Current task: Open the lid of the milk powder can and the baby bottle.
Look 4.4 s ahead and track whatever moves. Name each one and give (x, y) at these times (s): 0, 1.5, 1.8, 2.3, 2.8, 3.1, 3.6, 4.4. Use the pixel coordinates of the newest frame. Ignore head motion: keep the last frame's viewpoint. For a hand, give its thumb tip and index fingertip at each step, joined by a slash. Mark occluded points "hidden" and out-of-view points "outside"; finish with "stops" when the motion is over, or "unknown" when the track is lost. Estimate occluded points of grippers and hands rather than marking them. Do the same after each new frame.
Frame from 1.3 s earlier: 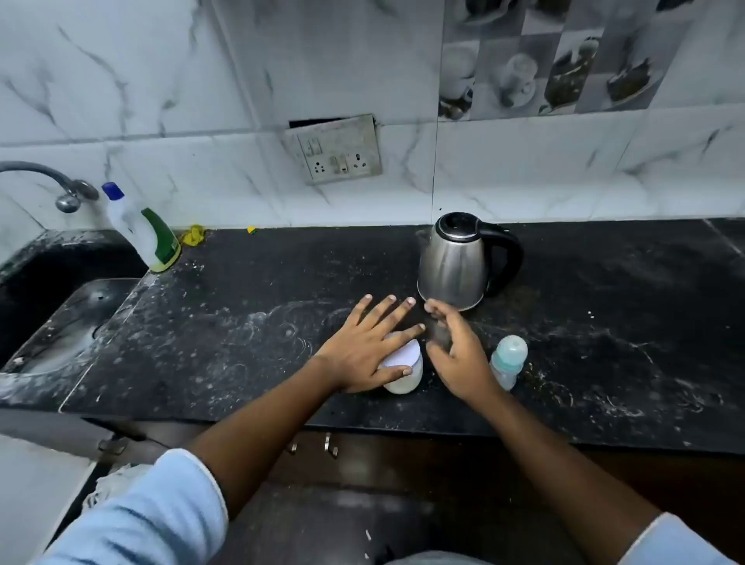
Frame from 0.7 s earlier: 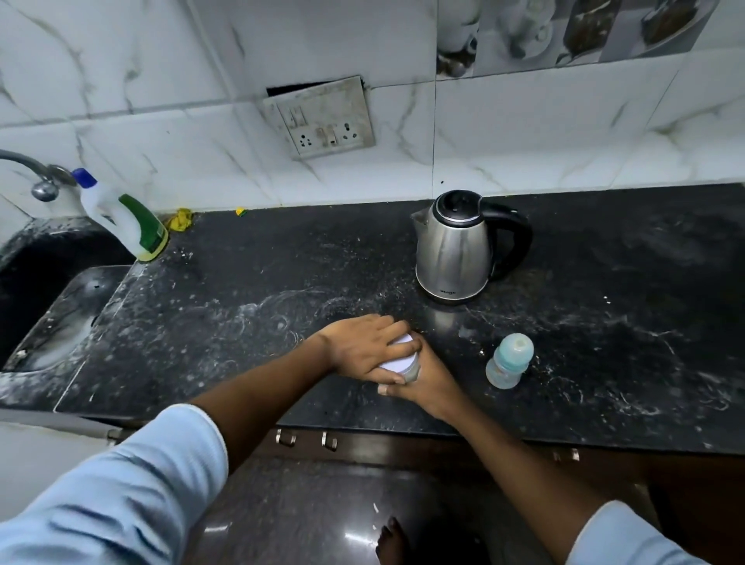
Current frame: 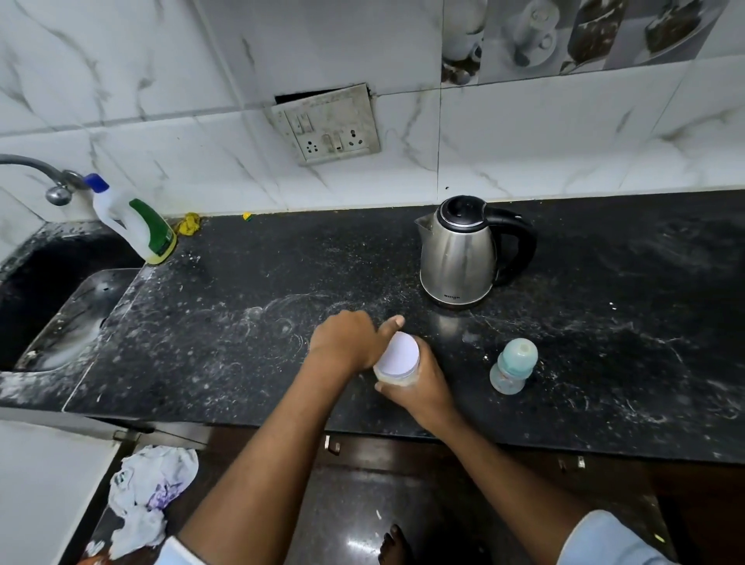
lavender jar lid: (397, 353) (399, 331) (332, 339) (330, 370) (338, 372) stops
clear bottle cap: (520, 352) (520, 352) (520, 352) (520, 352) (520, 352) (520, 352) (516, 353) (633, 296)
left hand: (400, 319)/(361, 332) (419, 343)/(385, 322) (355, 353)/(327, 321) (347, 393)/(310, 335) (371, 357)/(345, 319) (509, 383)/(466, 333) (536, 381)/(521, 358) (540, 386)/(514, 350)
right hand: (375, 390)/(401, 340) (375, 390)/(402, 343) (376, 393)/(405, 342) (375, 392)/(403, 339) (390, 384)/(421, 331) (552, 333)/(548, 317) (501, 363)/(521, 342) (635, 300)/(640, 264)

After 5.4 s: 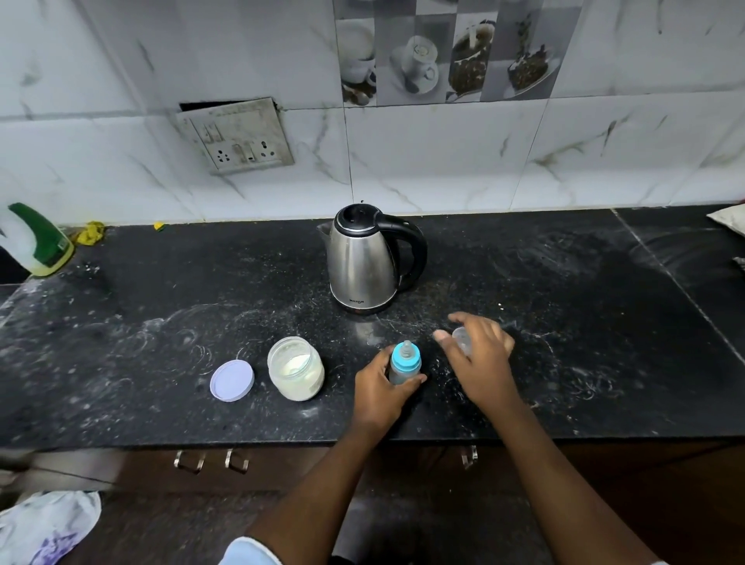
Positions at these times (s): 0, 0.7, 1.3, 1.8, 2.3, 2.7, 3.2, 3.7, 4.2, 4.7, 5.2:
blue nipple ring: (406, 355) (408, 358) (408, 359) (408, 357) (408, 357) (406, 356) (420, 343) (475, 374) (471, 377) (473, 380) (435, 390)
left hand: (425, 380)/(406, 348) (415, 380)/(409, 350) (419, 381)/(411, 350) (416, 382)/(411, 350) (416, 381)/(410, 349) (412, 380)/(408, 352) (421, 380)/(409, 353) (426, 384)/(407, 357) (426, 384)/(408, 356) (426, 384)/(408, 358) (433, 387)/(387, 338)
right hand: (439, 334)/(450, 319) (399, 384)/(410, 324) (403, 383)/(418, 333) (393, 372)/(405, 345) (392, 373)/(401, 336) (388, 376)/(406, 339) (406, 358)/(414, 328) (472, 384)/(474, 354) (468, 392)/(473, 354) (476, 385)/(479, 353) (425, 339)/(425, 319)

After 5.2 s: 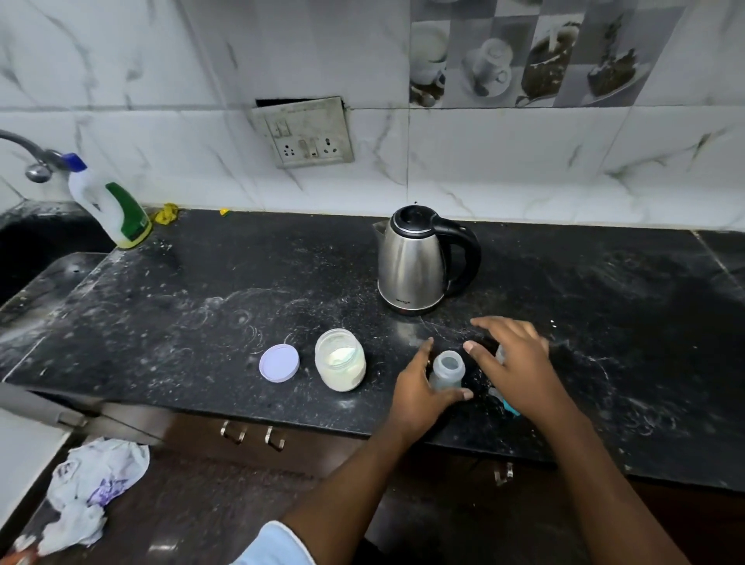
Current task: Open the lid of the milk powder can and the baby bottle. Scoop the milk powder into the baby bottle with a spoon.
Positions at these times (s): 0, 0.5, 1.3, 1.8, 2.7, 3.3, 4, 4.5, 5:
clear baby bottle: (447, 372) (435, 362) (435, 362) (435, 362) (435, 362) (435, 362) (444, 365) (439, 361) (439, 357)
small measuring scoop: (345, 356) (345, 356) (337, 356) (336, 354) (334, 352) (423, 304) (473, 352) (460, 342) (457, 341)
left hand: (473, 394)/(429, 339) (331, 369)/(311, 339) (353, 385)/(326, 340) (358, 376)/(328, 334) (350, 385)/(324, 340) (385, 384)/(366, 345) (460, 380)/(453, 355) (458, 375)/(447, 349) (459, 370)/(446, 342)
right hand: (470, 344)/(472, 324) (343, 340)/(333, 344) (345, 334)/(342, 333) (338, 349)/(337, 350) (340, 343)/(348, 350) (444, 305)/(437, 314) (497, 359)/(491, 366) (483, 348)/(478, 351) (483, 348)/(479, 346)

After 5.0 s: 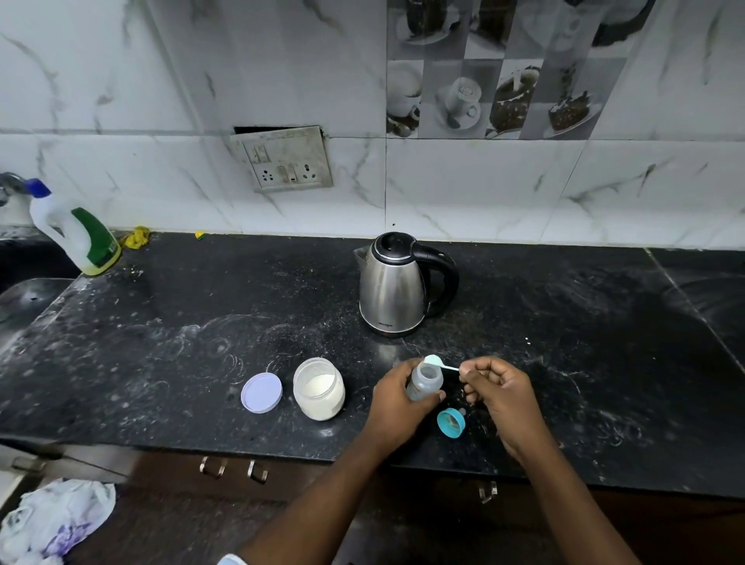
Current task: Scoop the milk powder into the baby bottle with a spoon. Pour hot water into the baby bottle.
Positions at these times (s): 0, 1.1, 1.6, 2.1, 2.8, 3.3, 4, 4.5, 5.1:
clear baby bottle: (424, 382) (422, 386) (419, 393) (410, 402) (410, 402) (418, 394) (403, 368) (407, 351) (416, 354)
small measuring scoop: (440, 365) (441, 370) (434, 352) (320, 368) (325, 383) stops
steel electric kettle: (395, 283) (395, 283) (395, 283) (395, 283) (395, 283) (396, 283) (425, 267) (493, 296) (511, 305)
left hand: (444, 394)/(430, 366) (440, 399)/(427, 371) (440, 409)/(421, 378) (403, 425)/(373, 390) (425, 418)/(395, 373) (434, 413)/(409, 376) (418, 381)/(396, 354) (422, 368)/(401, 336) (429, 371)/(415, 338)
right hand: (466, 372)/(461, 370) (467, 376)/(462, 373) (457, 359)/(450, 361) (327, 354)/(334, 357) (453, 261)/(457, 264) (451, 243)/(442, 267) (482, 211)/(486, 239) (516, 195)/(555, 226) (508, 207)/(553, 225)

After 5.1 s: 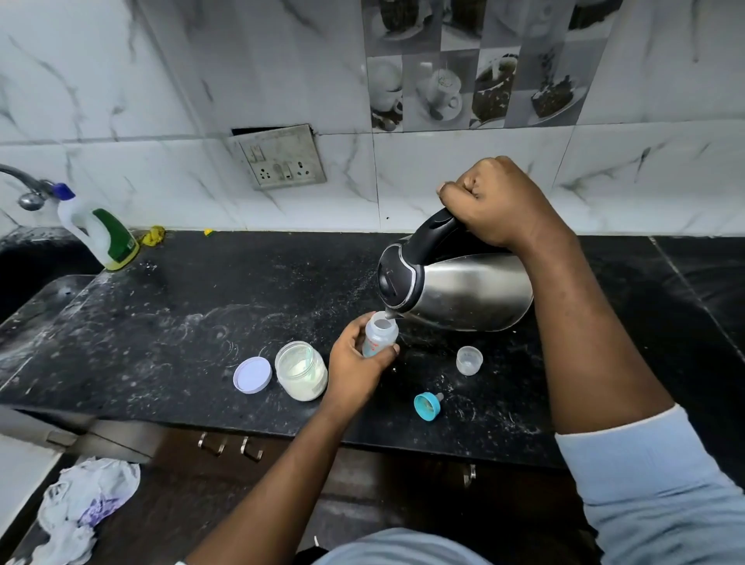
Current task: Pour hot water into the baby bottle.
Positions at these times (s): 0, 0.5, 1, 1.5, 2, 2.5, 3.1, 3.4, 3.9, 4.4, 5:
right hand: (449, 189)/(487, 204) (433, 190)/(476, 202) (420, 195)/(466, 209) (416, 199)/(462, 218) (422, 201)/(468, 221) (425, 202)/(472, 222) (424, 204)/(472, 221) (423, 203)/(469, 224) (415, 204)/(460, 225) (416, 205)/(461, 226) (422, 206)/(467, 227)

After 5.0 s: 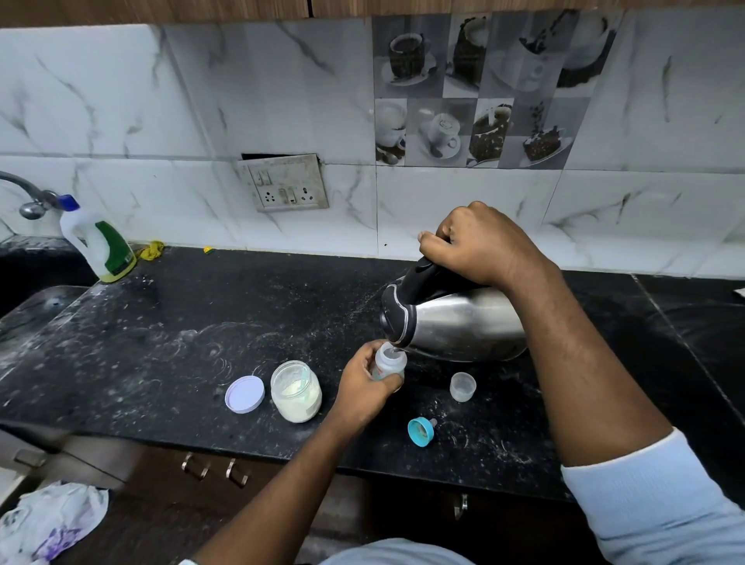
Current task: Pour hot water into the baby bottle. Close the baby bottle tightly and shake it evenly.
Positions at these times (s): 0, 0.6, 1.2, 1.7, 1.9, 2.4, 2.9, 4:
clear baby bottle: (389, 362) (384, 365) (386, 372) (387, 372) (385, 371) (383, 375) (383, 379) (396, 383)
blue nipple ring: (421, 431) (421, 431) (421, 431) (421, 431) (421, 431) (421, 431) (417, 431) (440, 369)
steel electric kettle: (455, 317) (456, 293) (404, 293) (395, 296) stops
left hand: (401, 379)/(392, 345) (394, 382)/(386, 350) (397, 389)/(388, 359) (397, 388)/(387, 359) (395, 387)/(385, 359) (391, 394)/(385, 364) (391, 401)/(388, 370) (404, 403)/(401, 371)
right hand: (426, 234)/(467, 256) (499, 213)/(500, 243) (462, 269)/(452, 272) (447, 268)/(438, 272) (444, 270)/(439, 275) (449, 294)/(445, 285) (417, 400)/(438, 407) (444, 374)/(445, 367)

